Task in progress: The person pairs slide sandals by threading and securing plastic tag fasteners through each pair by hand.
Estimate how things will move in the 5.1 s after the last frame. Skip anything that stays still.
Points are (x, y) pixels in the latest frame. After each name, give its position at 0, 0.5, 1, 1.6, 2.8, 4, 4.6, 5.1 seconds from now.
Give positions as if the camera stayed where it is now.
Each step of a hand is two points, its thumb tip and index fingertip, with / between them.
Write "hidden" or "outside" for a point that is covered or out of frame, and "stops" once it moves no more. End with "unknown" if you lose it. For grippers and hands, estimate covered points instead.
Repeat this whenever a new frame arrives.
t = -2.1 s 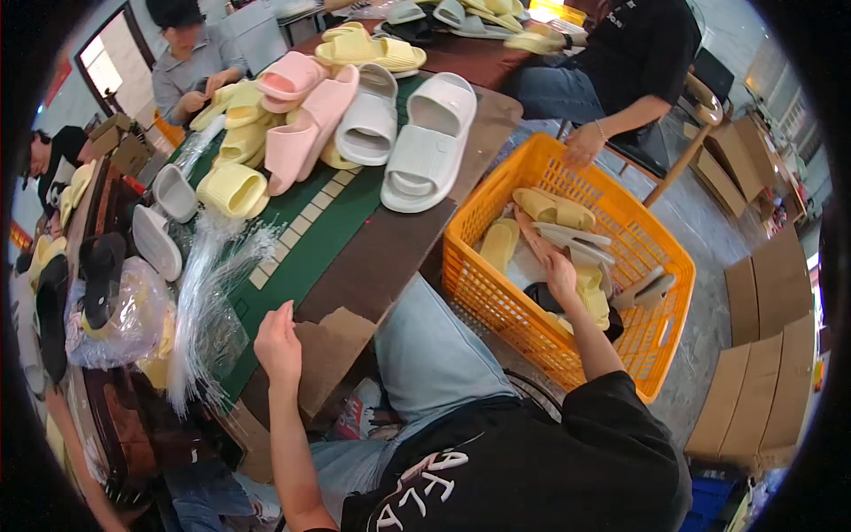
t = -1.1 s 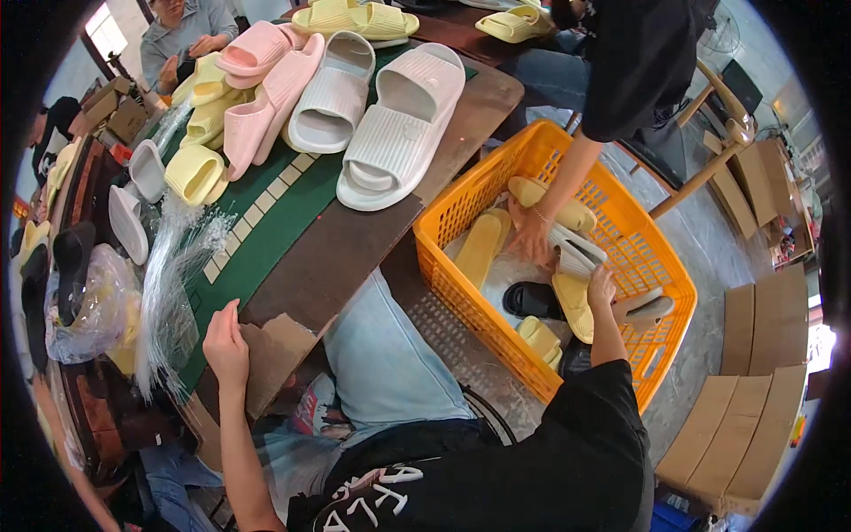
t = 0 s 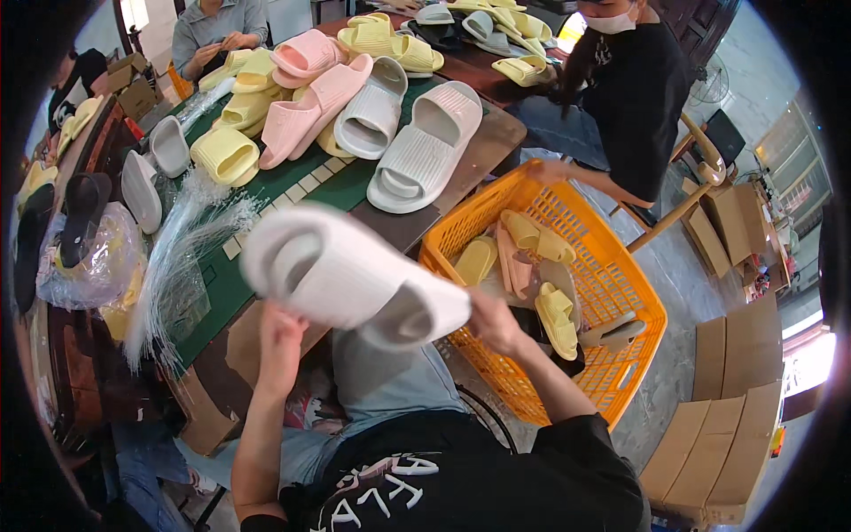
white ribbed slide sandal: (319, 263) (260, 290) (217, 283) (209, 301) (222, 300) (222, 300) (228, 293) (235, 286)
white ribbed slide sandal: (399, 303) (329, 327) (295, 332) (256, 375) (178, 399) stops
clear plastic tag fastener: hidden hidden hidden hidden (294, 210) (263, 315) (277, 261) (280, 272)
left hand: (288, 313)/(286, 276) (182, 305)/(191, 282) (132, 308)/(137, 285) (240, 244)/(242, 221) (205, 263)/(198, 253) (255, 332)/(251, 322) (221, 296)/(225, 294) (236, 287)/(238, 283)
right hand: (467, 306)/(457, 297) (415, 314)/(404, 295) (432, 294)/(419, 280) (336, 292)/(327, 281) (294, 193)/(297, 205) (270, 306)/(269, 314) (291, 268)/(281, 254) (285, 276)/(281, 271)

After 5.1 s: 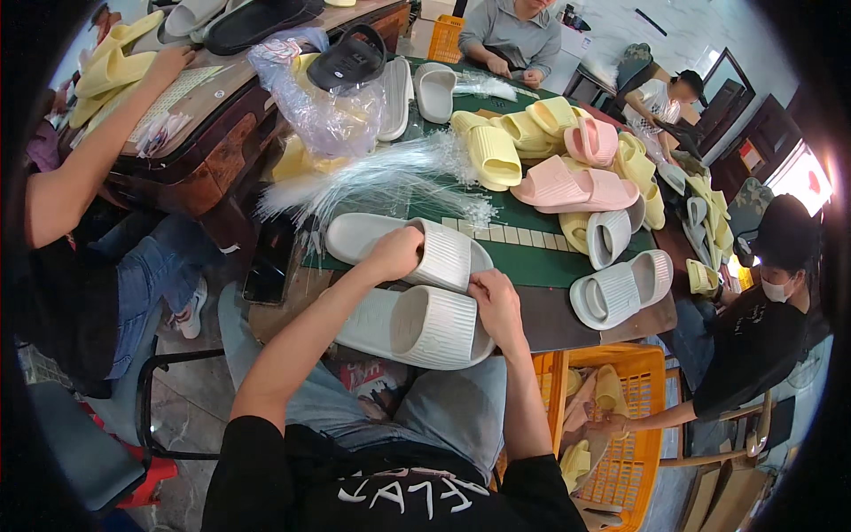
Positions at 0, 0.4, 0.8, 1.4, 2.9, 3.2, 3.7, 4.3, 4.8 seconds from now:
clear plastic tag fastener: (471, 279) (471, 280) (477, 289) (510, 303) (505, 319) stops
left hand: (423, 253)/(424, 251) (425, 251)/(425, 249) (417, 251)/(423, 245) (321, 246)/(314, 248) (490, 304)/(498, 296) (504, 304)/(499, 304) (505, 306)/(498, 304) (501, 312)/(492, 312) (503, 318)/(496, 311)
right hand: (474, 286)/(474, 279) (475, 289)/(473, 282) (491, 281)/(488, 281) (535, 329)/(529, 326) (510, 327)/(510, 333) (523, 320)/(512, 325) (504, 324)/(499, 324) stops

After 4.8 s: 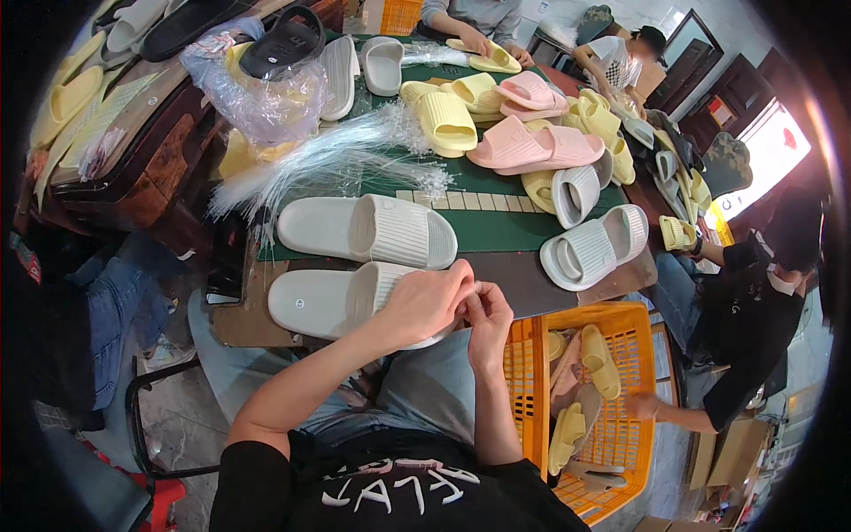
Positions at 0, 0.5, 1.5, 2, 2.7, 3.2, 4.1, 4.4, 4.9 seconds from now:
white ribbed slide sandal: (356, 302) (356, 302) (356, 302) (356, 302) (356, 302) (356, 302) (367, 309) (366, 308) (368, 316)
clear plastic tag fastener: (472, 289) (471, 289) (477, 284) (481, 285) (478, 287) (459, 286) (458, 277) (458, 277) hidden
left hand: (469, 289)/(461, 282) (468, 294)/(456, 288) (477, 286)/(461, 283) (467, 303)/(467, 285) (472, 298)/(463, 288) (440, 269)/(453, 245) (347, 267)/(362, 244) (347, 268)/(364, 245) (358, 289)/(370, 255)
right hand: (471, 290)/(465, 291) (469, 292)/(466, 294) (481, 291)/(475, 294) (475, 290)/(471, 295) (473, 291)/(471, 292) (491, 296)/(477, 296) (397, 369)/(402, 361) (398, 371)/(406, 366) (404, 374)/(408, 368)

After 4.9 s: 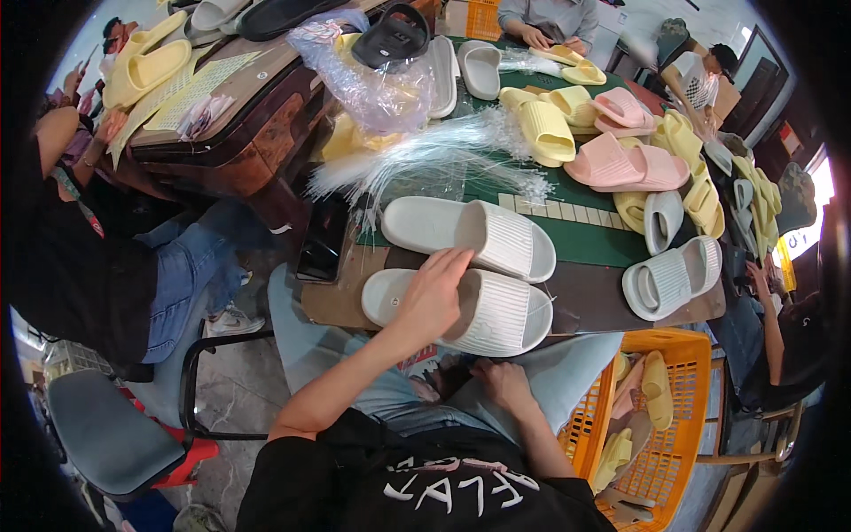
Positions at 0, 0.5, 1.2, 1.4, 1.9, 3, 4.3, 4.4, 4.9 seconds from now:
white ribbed slide sandal: (468, 237) (469, 243) outside outside (326, 25) stops
white ribbed slide sandal: (463, 310) (469, 313) (412, 33) (260, 20) (248, 26) stops
yellow ribbed slide sandal: (617, 450) (617, 450) (617, 450) (617, 450) (617, 450) (617, 450) (630, 434) (637, 431) (729, 376)
yellow ribbed slide sandal: (602, 475) (602, 475) (602, 475) (602, 475) (602, 475) (602, 475) (631, 459) (640, 457) (716, 423)
left hand: (454, 283)/(471, 251) (468, 283)/(472, 268) outside outside (491, 228)/(505, 204) (489, 256)/(497, 238) (481, 250)/(490, 236) (479, 250)/(488, 235) (512, 286)/(521, 274)
right hand: (476, 373)/(481, 368) (477, 374)/(478, 361) (475, 370)/(482, 366) (471, 368)/(478, 364) (468, 370)/(475, 365) (604, 480)/(602, 481) (619, 474)/(621, 470) (627, 469)/(630, 467) (685, 453)/(692, 450)

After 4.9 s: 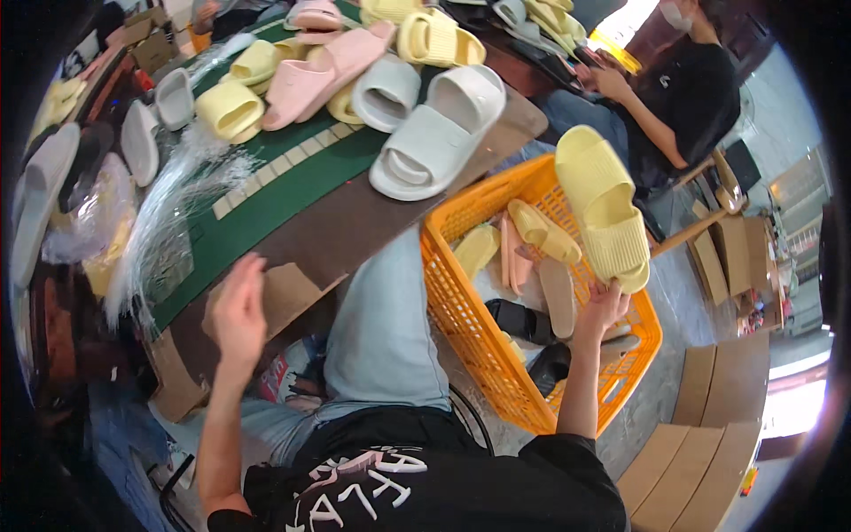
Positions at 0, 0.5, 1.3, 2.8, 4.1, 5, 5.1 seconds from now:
yellow ribbed slide sandal: (594, 184) (244, 267) (227, 261) (218, 259) stops
yellow ribbed slide sandal: (616, 242) (305, 311) (243, 334) (244, 319) (244, 319) (252, 319) (252, 318)
clear plastic tag fastener: hidden hidden hidden (299, 165) (280, 295) (290, 291) (291, 289)
left hand: (259, 280)/(262, 262) (260, 289)/(279, 280) (210, 255)/(202, 217) (228, 275)/(224, 253) (190, 357)/(192, 349) (253, 313)/(256, 303) (252, 313)/(256, 302)
right hand: (612, 280)/(619, 271) (376, 351)/(383, 315) (315, 327)/(311, 293) (306, 153)/(306, 162) (284, 285)/(284, 293) (303, 304)/(295, 300) (304, 303)/(296, 300)

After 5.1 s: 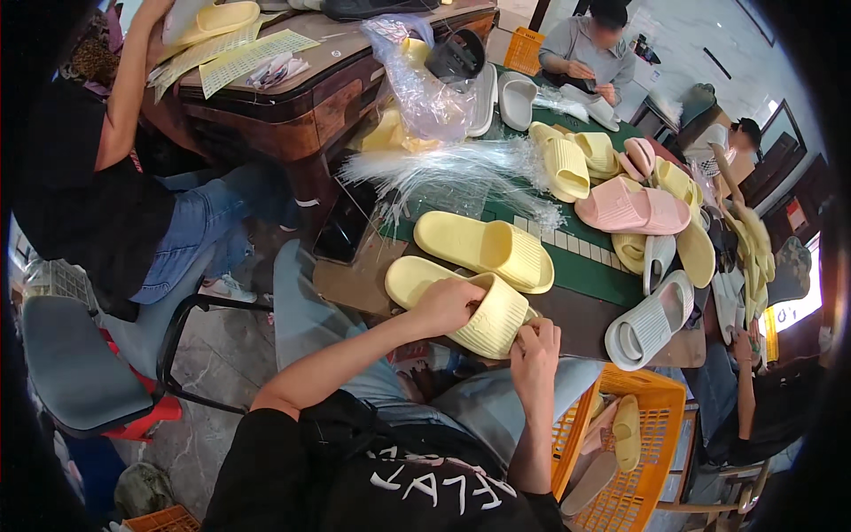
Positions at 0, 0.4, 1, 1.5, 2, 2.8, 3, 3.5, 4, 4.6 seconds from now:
yellow ribbed slide sandal: (485, 250) (485, 250) (485, 250) (485, 250) (485, 250) (500, 255) (502, 255) (496, 252) stops
clear plastic tag fastener: (523, 325) (559, 323) (558, 328) (560, 331) (547, 303) (536, 283) (538, 285) (568, 289) stops
left hand: (479, 308)/(484, 304) (466, 292)/(471, 291) (451, 270)/(461, 264) (460, 253)/(454, 258) (470, 232)/(461, 227) (498, 256)/(501, 252) (499, 255)/(504, 252) (554, 290)/(563, 280) (551, 286)/(551, 285) (547, 287)/(550, 286)
right hand: (519, 340)/(520, 334) (587, 329)/(581, 333) (599, 332)/(597, 339) (600, 316)/(595, 322) (568, 290)/(566, 289) (541, 286)/(541, 279) (543, 285)/(542, 284) (571, 288)/(563, 291) (568, 289)/(566, 285) (569, 288)/(564, 282)

